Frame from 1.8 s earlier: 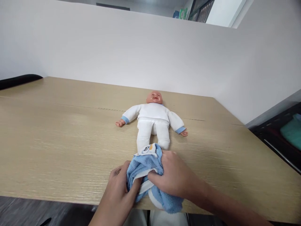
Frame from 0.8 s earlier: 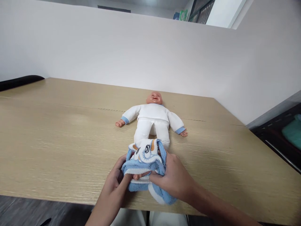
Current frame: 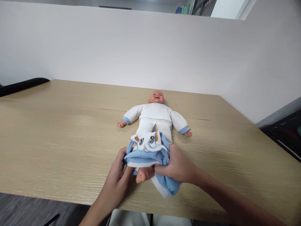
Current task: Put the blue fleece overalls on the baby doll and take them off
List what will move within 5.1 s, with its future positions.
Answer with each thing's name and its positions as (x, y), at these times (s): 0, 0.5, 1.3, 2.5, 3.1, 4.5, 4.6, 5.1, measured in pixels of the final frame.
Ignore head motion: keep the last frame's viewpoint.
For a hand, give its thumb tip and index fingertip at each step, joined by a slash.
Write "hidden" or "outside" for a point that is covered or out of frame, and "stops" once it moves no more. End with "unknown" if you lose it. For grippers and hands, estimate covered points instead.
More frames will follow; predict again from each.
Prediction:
blue fleece overalls: (150, 157) (154, 154) (161, 161) (164, 160) (164, 154) (170, 169) (168, 170) (166, 172)
left hand: (135, 157)/(137, 150) (135, 148)/(137, 142) (170, 151)/(166, 141) (158, 159)/(165, 155) (151, 161)/(158, 157) (163, 172)/(168, 161) (162, 172)/(165, 159) (163, 171)/(166, 156)
right hand: (155, 166)/(153, 160) (159, 157)/(156, 145) (177, 155)/(178, 148) (178, 145)/(167, 143) (178, 149)/(165, 148) (172, 177)/(171, 170) (175, 177)/(174, 167) (178, 176)/(173, 166)

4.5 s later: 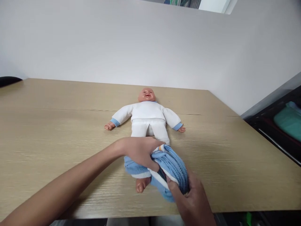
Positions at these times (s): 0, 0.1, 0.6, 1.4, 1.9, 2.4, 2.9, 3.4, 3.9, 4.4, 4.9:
blue fleece overalls: (165, 168) (163, 169) (161, 171) (156, 155) (149, 154) (146, 143) (144, 146) (144, 142) (146, 142) (144, 143) (145, 144)
baby doll: (148, 121) (148, 121) (148, 122) (148, 124) (147, 123) (146, 124) (144, 125) (143, 126) (146, 127) stops
left hand: (158, 172)/(163, 160) (157, 172)/(159, 158) (158, 171)/(161, 155) (154, 159)/(156, 155) (132, 166)/(139, 142) (133, 130)/(132, 133) (131, 128)/(136, 131) (128, 119)/(127, 121) (135, 117)/(135, 121) (136, 115)/(132, 123) (132, 120)/(134, 123)
right hand: (167, 177)/(166, 168) (170, 175)/(169, 165) (173, 173)/(168, 164) (169, 168)/(170, 156) (172, 145)/(168, 143) (164, 130)/(162, 130) (162, 132)/(156, 127) (161, 128)/(162, 129) (163, 123)/(158, 123) (161, 121)/(160, 123) (163, 118)/(161, 122)

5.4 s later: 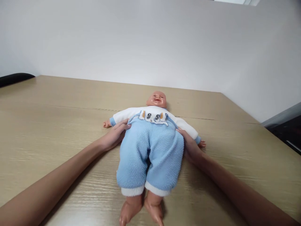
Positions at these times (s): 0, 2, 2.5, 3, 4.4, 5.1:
blue fleece overalls: (151, 148) (156, 150) (155, 152) (152, 155) (161, 146) (162, 148)
baby doll: (152, 132) (156, 133) (155, 135) (154, 137) (160, 133) (160, 132)

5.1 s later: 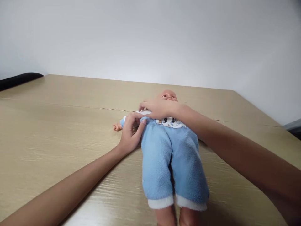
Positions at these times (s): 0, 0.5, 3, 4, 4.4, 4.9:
left hand: (145, 120)/(145, 119) (145, 122)/(145, 123) (158, 108)/(157, 110) unknown
right hand: (146, 114)/(143, 110) (141, 112)/(137, 107) (158, 105)/(159, 109) (165, 110)/(165, 112) (167, 110)/(167, 111) (208, 140)/(209, 129)

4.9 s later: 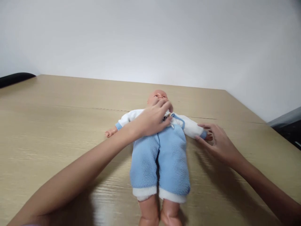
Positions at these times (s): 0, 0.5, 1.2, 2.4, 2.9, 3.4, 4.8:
left hand: (171, 116)/(172, 112) (181, 119)/(181, 117) (185, 118)/(186, 117) (176, 111)/(174, 110) (173, 108)/(172, 107) (170, 109)/(170, 107) (180, 123)/(178, 121)
right hand: (197, 137)/(198, 126) (199, 133)/(202, 124) (185, 118)/(178, 117) unknown

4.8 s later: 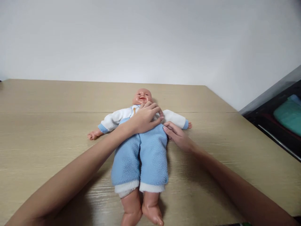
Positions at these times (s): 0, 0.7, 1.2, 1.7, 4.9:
left hand: (163, 118)/(162, 117) (163, 120)/(164, 117) (171, 124)/(171, 112) (166, 119)/(168, 110) unknown
right hand: (163, 127)/(163, 131) (171, 124)/(174, 117) (183, 127)/(187, 115) (177, 127)/(184, 110) (137, 126)/(136, 126)

